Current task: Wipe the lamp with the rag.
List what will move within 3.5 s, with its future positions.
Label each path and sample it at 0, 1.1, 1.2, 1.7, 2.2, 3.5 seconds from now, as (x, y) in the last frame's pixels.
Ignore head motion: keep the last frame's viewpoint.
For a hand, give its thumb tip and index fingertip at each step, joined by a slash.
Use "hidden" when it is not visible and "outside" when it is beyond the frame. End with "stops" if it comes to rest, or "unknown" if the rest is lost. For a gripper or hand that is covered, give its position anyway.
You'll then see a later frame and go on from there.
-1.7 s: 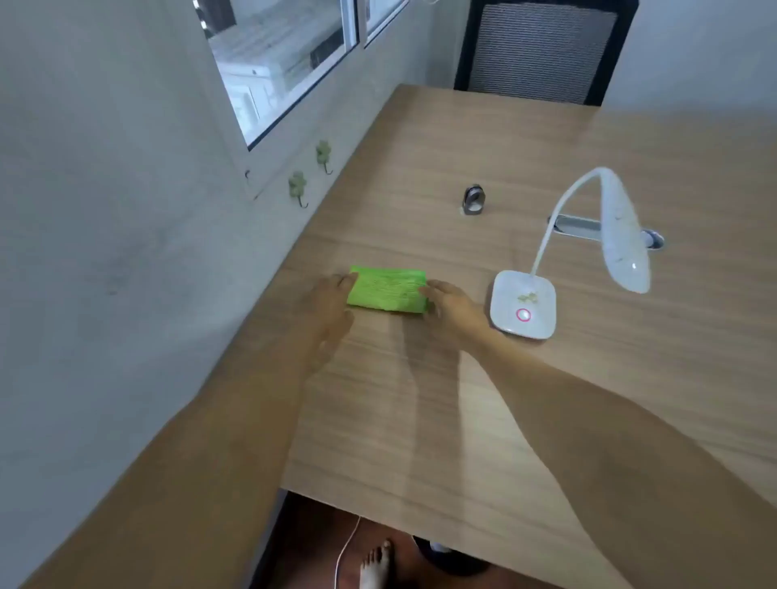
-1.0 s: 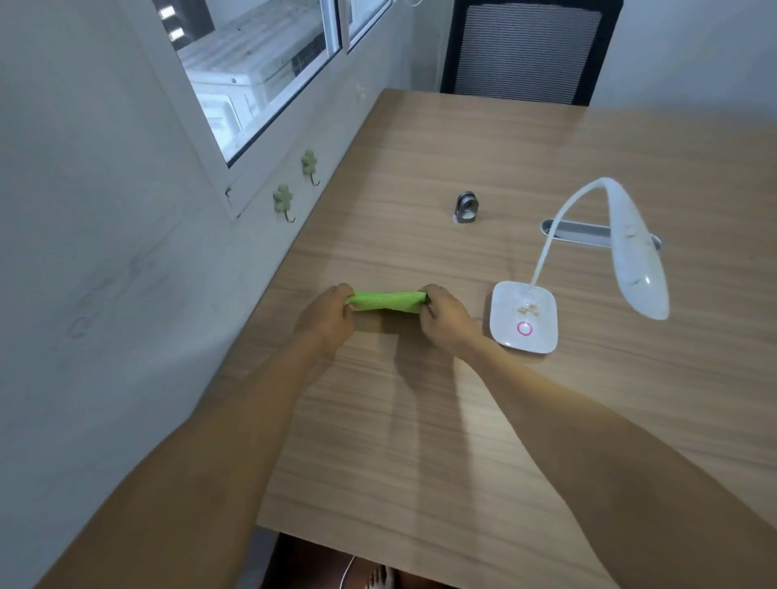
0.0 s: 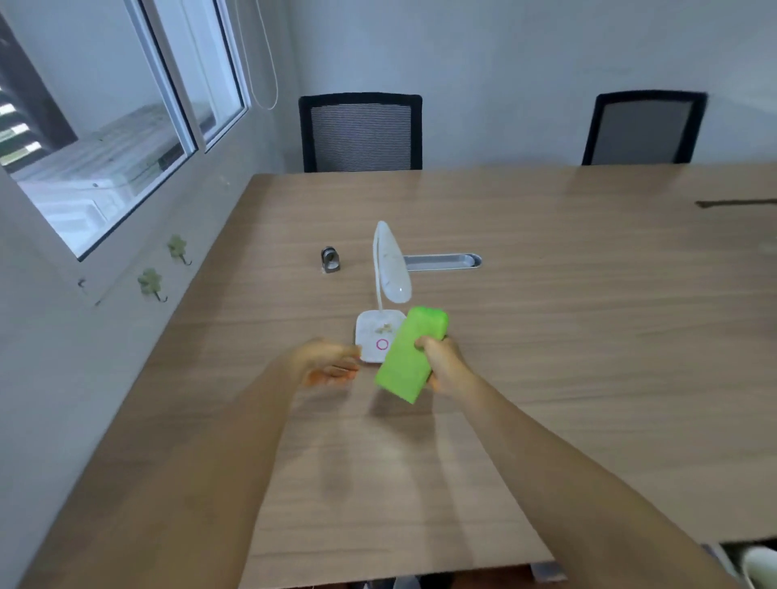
green rag: (412, 353) (403, 308) (409, 323) (393, 270) (404, 265) (429, 358)
left hand: (363, 349)/(363, 358) (388, 222)/(382, 226) (389, 220)/(383, 225) (388, 222)/(381, 230) (390, 225)/(387, 230) (380, 216)/(380, 227)
right hand: (415, 346)/(411, 337) (445, 303)/(397, 296) (454, 313)/(401, 304) (435, 276)/(392, 259) (452, 278)/(409, 252) (462, 348)/(430, 339)

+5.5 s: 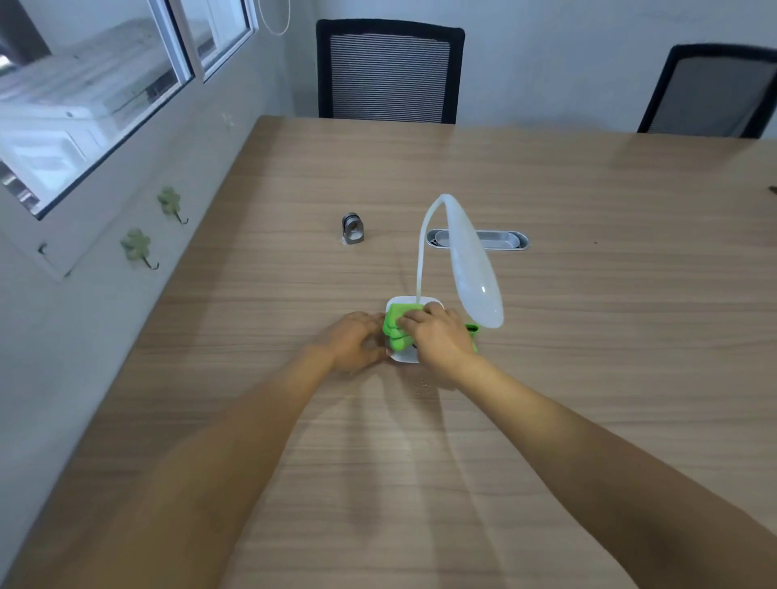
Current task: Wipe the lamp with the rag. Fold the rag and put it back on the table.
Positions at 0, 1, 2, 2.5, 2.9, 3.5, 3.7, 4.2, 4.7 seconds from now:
green rag: (402, 327) (429, 371) (433, 355) (422, 323) (375, 327) (346, 301) (385, 294) (393, 360) (374, 380)
left hand: (391, 352)/(392, 331) (388, 349)/(387, 314) (387, 349)/(383, 313) (354, 355)/(340, 323) (329, 376)/(318, 343) (328, 375)/(317, 345) (327, 377)/(316, 345) (339, 366)/(316, 339) (331, 363)/(339, 352)
right hand: (403, 341)/(397, 318) (453, 388)/(434, 384) (453, 361)/(432, 344) (458, 348)/(450, 335) (391, 363)/(387, 379) (366, 311)/(357, 300) (405, 312)/(399, 297) (395, 342)/(387, 344) (383, 371)/(369, 352)

